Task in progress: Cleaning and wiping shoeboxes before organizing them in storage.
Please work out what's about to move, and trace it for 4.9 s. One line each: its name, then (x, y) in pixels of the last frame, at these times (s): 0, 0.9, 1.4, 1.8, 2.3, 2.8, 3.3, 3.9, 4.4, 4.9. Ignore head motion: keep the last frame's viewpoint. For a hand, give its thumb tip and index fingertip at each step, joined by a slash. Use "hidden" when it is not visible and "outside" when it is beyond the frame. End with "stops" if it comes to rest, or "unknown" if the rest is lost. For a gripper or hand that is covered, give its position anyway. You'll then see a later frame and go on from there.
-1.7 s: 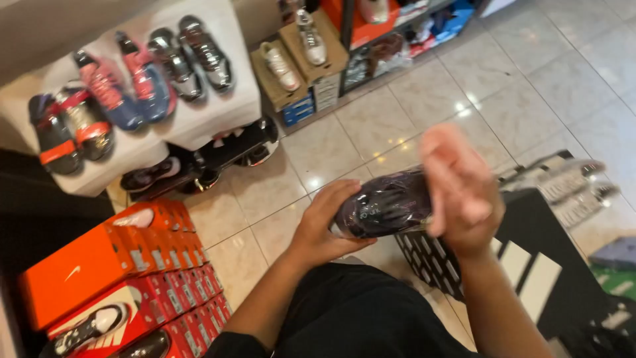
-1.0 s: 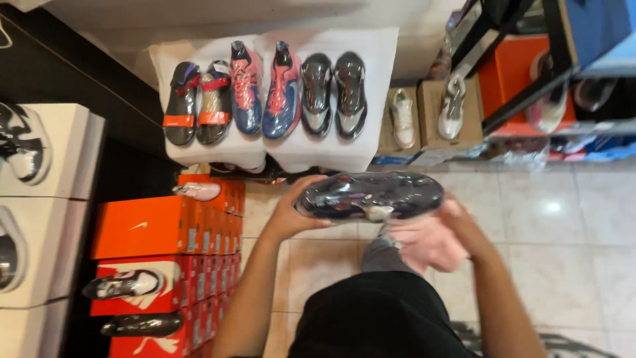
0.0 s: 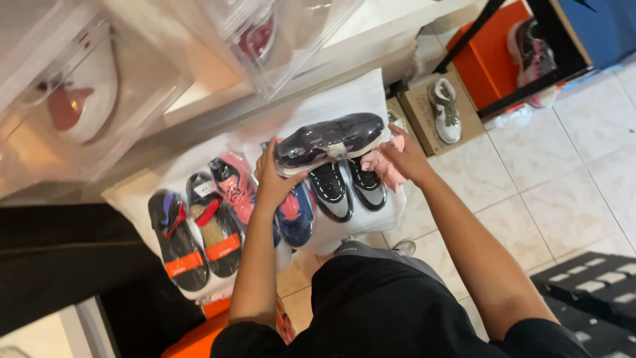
dark plastic-wrapped sneaker: (330, 142) (348, 236) hidden hidden hidden hidden hidden hidden hidden hidden
pink cloth: (386, 163) (497, 354) outside outside outside outside outside outside outside outside
left hand: (309, 175)/(275, 136) (478, 349)/(488, 319) outside outside outside outside outside outside outside outside
right hand: (376, 148)/(384, 126) (511, 350)/(515, 326) outside outside outside outside outside outside outside outside

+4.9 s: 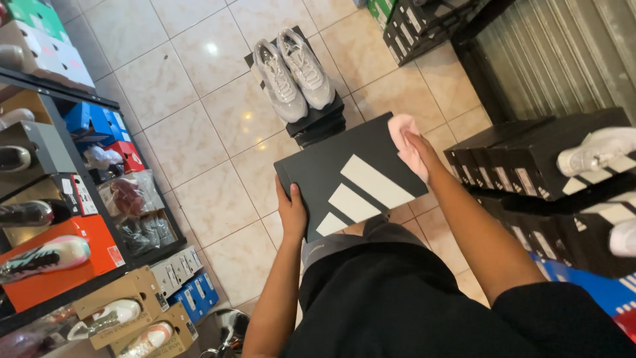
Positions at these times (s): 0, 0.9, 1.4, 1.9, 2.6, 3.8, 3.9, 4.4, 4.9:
pink cloth: (407, 144) (401, 171) (309, 250) (262, 206) (318, 143) (279, 210) (275, 206) (332, 180) (376, 85)
black Adidas shoebox: (352, 177) (344, 170) (344, 170) (344, 170) (344, 170) (354, 176) (356, 182) (347, 150) (344, 144)
left hand: (294, 183)/(275, 172) (327, 186)/(331, 171) (308, 193)/(313, 176) (253, 206)/(258, 199) (322, 145)/(321, 148) (284, 196)/(281, 193) (275, 189)/(274, 186) (330, 188)/(341, 182) (262, 110)/(267, 100)
right hand: (405, 131)/(401, 130) (406, 174)/(402, 164) (308, 236)/(309, 235) (352, 194)/(359, 191) (373, 163)/(399, 139) (394, 154)/(402, 140) (424, 132)/(423, 123) (331, 200)/(337, 163) (363, 94)/(382, 70)

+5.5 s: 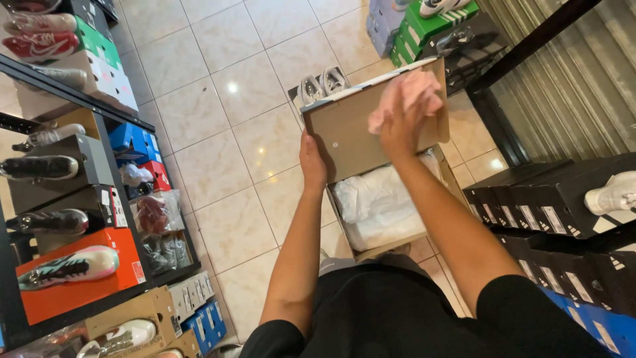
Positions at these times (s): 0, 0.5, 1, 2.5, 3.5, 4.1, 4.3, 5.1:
pink cloth: (407, 99) (409, 103) (405, 115) (477, 277) outside outside outside outside
black Adidas shoebox: (380, 167) (378, 167) (378, 167) (394, 225) outside outside outside outside
left hand: (306, 134)/(310, 120) (304, 137)/(308, 122) (302, 137)/(305, 122) (335, 235)/(334, 219) outside outside outside outside
right hand: (384, 110)/(394, 85) (387, 121)/(398, 94) (382, 132)/(390, 109) (473, 252)/(462, 237) outside outside outside outside

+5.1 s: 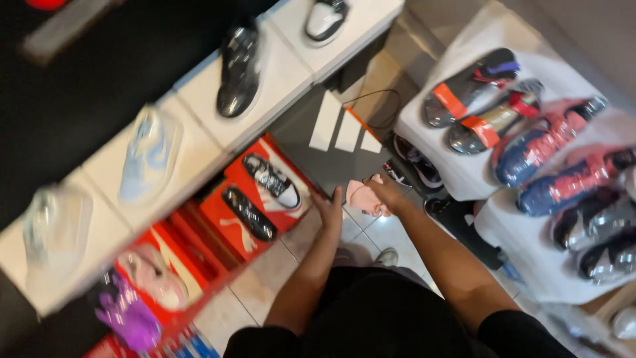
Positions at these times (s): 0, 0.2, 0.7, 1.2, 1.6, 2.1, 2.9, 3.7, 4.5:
pink cloth: (364, 197) (371, 215) (452, 331) outside outside outside outside outside outside
left hand: (341, 189)/(310, 188) (351, 233)/(324, 216) (432, 326)/(451, 311) outside outside outside outside outside outside
right hand: (355, 180)/(365, 180) (372, 204)/(378, 191) (440, 328)/(460, 310) outside outside outside outside outside outside

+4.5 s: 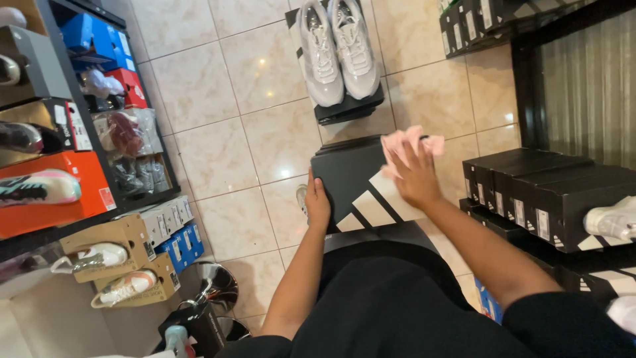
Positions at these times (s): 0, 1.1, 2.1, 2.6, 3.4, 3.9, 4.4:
pink cloth: (409, 149) (438, 225) (368, 238) (343, 216) (338, 248) (356, 111) (383, 98)
black Adidas shoebox: (370, 187) (379, 187) (397, 210) (397, 210) (425, 214) (402, 153) (405, 153)
left hand: (318, 179)/(311, 166) (320, 175)/(311, 162) (373, 259)/(372, 226) (333, 202)/(339, 202) (348, 227)/(350, 230) (366, 122)/(350, 102) (398, 114)/(390, 87)
right hand: (394, 177)/(389, 151) (448, 217)/(448, 203) (371, 229)/(361, 227) (407, 213)/(435, 172) (448, 192)/(449, 173) (442, 125)/(455, 101) (442, 128)/(452, 106)

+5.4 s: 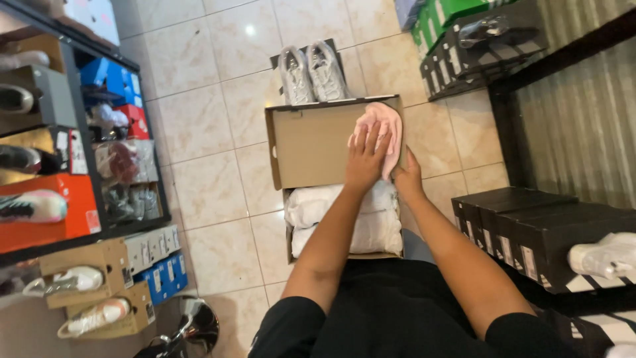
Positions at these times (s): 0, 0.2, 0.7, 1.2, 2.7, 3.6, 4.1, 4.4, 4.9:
pink cloth: (380, 134) (303, 139) (385, 132) (336, 131) (245, 241) (271, 240) (275, 237) (336, 221) (406, 218)
black Adidas shoebox: (338, 181) (348, 179) (342, 180) (346, 175) (341, 222) (333, 224) (363, 230) (443, 208) (540, 190)
left hand: (385, 148)/(392, 132) (312, 152)/(298, 136) (392, 145)/(397, 129) (346, 146)/(338, 128) (256, 242)/(257, 241) (287, 236)/(286, 231) (277, 228)/(280, 227) (352, 196)/(344, 203) (417, 198)/(406, 218)
right hand: (391, 163)/(399, 142) (400, 160)/(410, 140) (394, 161)/(401, 141) (397, 161)/(407, 140) (392, 221)/(399, 218) (375, 221)/(390, 216) (433, 245)/(434, 227) (480, 233)/(496, 230) (555, 214)/(556, 206)

